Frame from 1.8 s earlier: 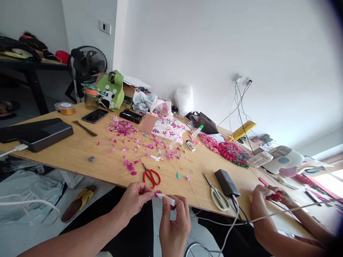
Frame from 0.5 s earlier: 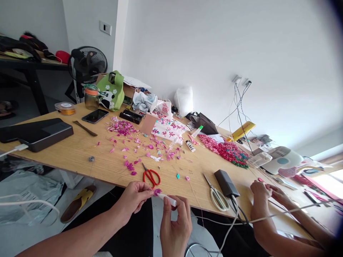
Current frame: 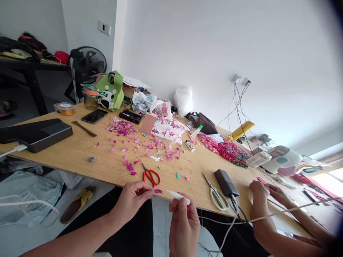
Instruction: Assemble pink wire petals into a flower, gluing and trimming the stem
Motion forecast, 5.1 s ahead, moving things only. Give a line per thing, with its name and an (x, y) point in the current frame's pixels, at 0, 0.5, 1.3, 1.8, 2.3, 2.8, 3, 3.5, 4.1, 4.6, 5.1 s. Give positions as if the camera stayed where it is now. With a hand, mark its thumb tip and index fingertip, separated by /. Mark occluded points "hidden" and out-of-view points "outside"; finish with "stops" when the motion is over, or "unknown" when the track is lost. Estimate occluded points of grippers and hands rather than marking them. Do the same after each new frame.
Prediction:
white glue bottle: (180, 198) (175, 196) (176, 197) (173, 199) (171, 200) (168, 201) stops
pink wire flower: (158, 191) (159, 196) (163, 198) (161, 197) (156, 192) stops
left hand: (155, 190)/(154, 194) (149, 199)/(159, 198) (156, 204)/(160, 194) (159, 195)/(157, 202) (155, 191)/(151, 197) stops
right hand: (183, 198)/(177, 198) (181, 196)/(175, 194) (180, 198)/(175, 195) (175, 200)/(171, 198) (172, 202)/(170, 200) (166, 203)/(167, 200) stops

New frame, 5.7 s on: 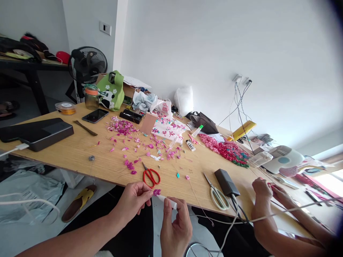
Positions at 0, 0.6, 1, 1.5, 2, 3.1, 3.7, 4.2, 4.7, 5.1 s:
white glue bottle: (168, 202) (170, 202) (174, 196) (164, 195) (165, 194) (170, 197) (161, 198) stops
right hand: (167, 201)/(166, 200) (170, 201)/(169, 202) (179, 196)/(174, 196) (170, 194)/(165, 191) (171, 192)/(166, 192) (173, 197)/(171, 197) (161, 198)/(159, 198) (160, 199)/(159, 197) (161, 198)/(159, 197) (162, 199)/(161, 199)

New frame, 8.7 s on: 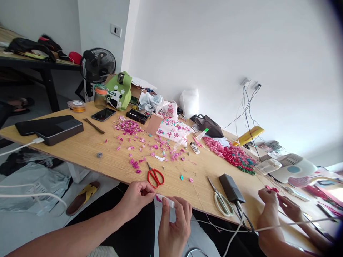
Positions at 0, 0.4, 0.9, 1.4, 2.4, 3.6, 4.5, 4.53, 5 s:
white glue bottle: (166, 200) (169, 200) (167, 199) (167, 201) (169, 202) (172, 184) (175, 183) (175, 183) (178, 183)
pink wire flower: (159, 199) (159, 195) (158, 191) (157, 191) (155, 190) (160, 188) (163, 185) (162, 185) (158, 177)
left hand: (157, 193)/(155, 197) (155, 190)/(154, 195) (155, 188)/(153, 191) (154, 187)/(150, 191) (153, 186)/(150, 191) (150, 190)/(159, 189) (157, 183)/(154, 191) (157, 183)/(154, 190) (153, 177)/(151, 185)
right hand: (166, 200)/(165, 200) (168, 200)/(167, 201) (166, 200)/(166, 199) (165, 201)/(165, 199) (169, 201)/(168, 201) (168, 188)/(172, 182) (171, 184)/(175, 182) (171, 184)/(175, 182) (176, 183)/(179, 181)

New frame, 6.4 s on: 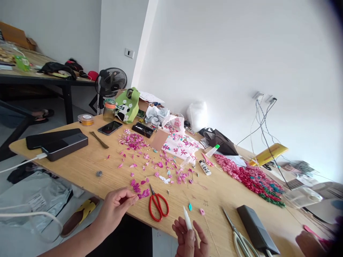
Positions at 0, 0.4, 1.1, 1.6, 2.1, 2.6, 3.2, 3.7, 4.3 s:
white glue bottle: (188, 220) (185, 221) (178, 214) (174, 209) (166, 211) (159, 191) stops
pink wire flower: (145, 193) (147, 188) (140, 182) (168, 216) (179, 220) (174, 204) (173, 210) (180, 210) (180, 210)
left hand: (137, 198)/(131, 208) (140, 191)/(138, 199) (133, 185)/(131, 192) (160, 213)/(160, 216) (171, 220)/(171, 224) (165, 205)/(167, 209) (161, 208)/(165, 212) (163, 208)/(165, 213) (163, 209)/(166, 215)
right hand: (191, 230)/(193, 224) (184, 226)/(189, 218) unknown

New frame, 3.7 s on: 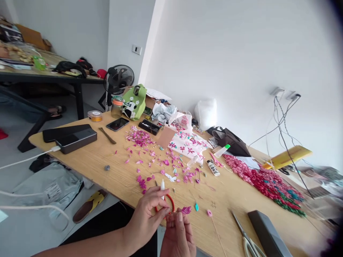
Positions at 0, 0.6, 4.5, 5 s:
pink wire flower: (186, 210) (185, 209) (200, 156) (199, 156)
right hand: (178, 217)/(179, 217) (174, 214)/(174, 215) (203, 155)/(203, 156) (206, 154)/(206, 154)

